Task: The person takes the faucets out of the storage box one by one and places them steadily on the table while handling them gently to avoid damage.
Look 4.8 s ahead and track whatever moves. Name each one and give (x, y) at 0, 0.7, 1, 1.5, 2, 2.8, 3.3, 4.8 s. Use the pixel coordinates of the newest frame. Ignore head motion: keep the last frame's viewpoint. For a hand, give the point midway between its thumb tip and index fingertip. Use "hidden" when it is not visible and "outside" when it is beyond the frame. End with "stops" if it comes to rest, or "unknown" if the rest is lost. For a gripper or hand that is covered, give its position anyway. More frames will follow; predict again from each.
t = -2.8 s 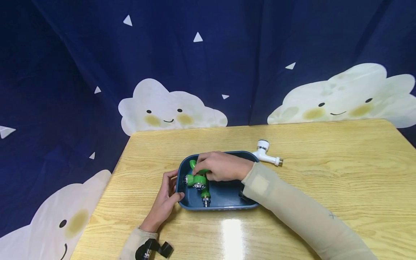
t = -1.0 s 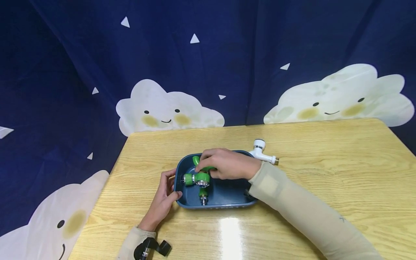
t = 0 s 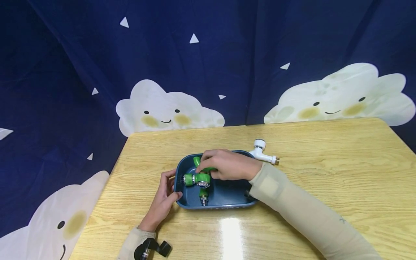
green plastic faucet: (203, 172) (205, 169) (205, 169) (206, 167) (208, 167) (212, 165) (212, 164) (219, 161)
right hand: (205, 172) (206, 170) (206, 169) (208, 167) (210, 168) (214, 167) (214, 166) (222, 163)

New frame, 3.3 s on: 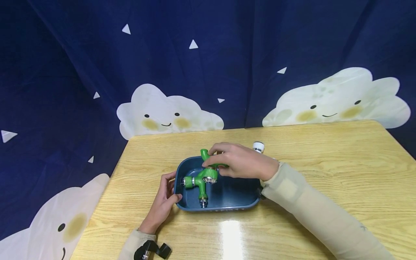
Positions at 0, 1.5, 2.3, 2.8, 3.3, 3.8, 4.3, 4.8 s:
green plastic faucet: (211, 166) (218, 163) (227, 161) (232, 162) (235, 162) (240, 161) (247, 160) (251, 159)
right hand: (214, 168) (221, 164) (230, 164) (234, 164) (238, 164) (243, 163) (249, 162) (253, 162)

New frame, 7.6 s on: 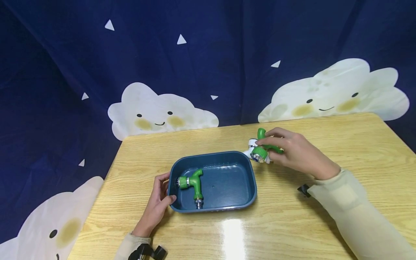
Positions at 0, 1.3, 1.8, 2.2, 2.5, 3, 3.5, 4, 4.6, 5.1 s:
green plastic faucet: (265, 146) (272, 142) (273, 142) (275, 143) stops
right hand: (266, 148) (271, 144) (272, 143) stops

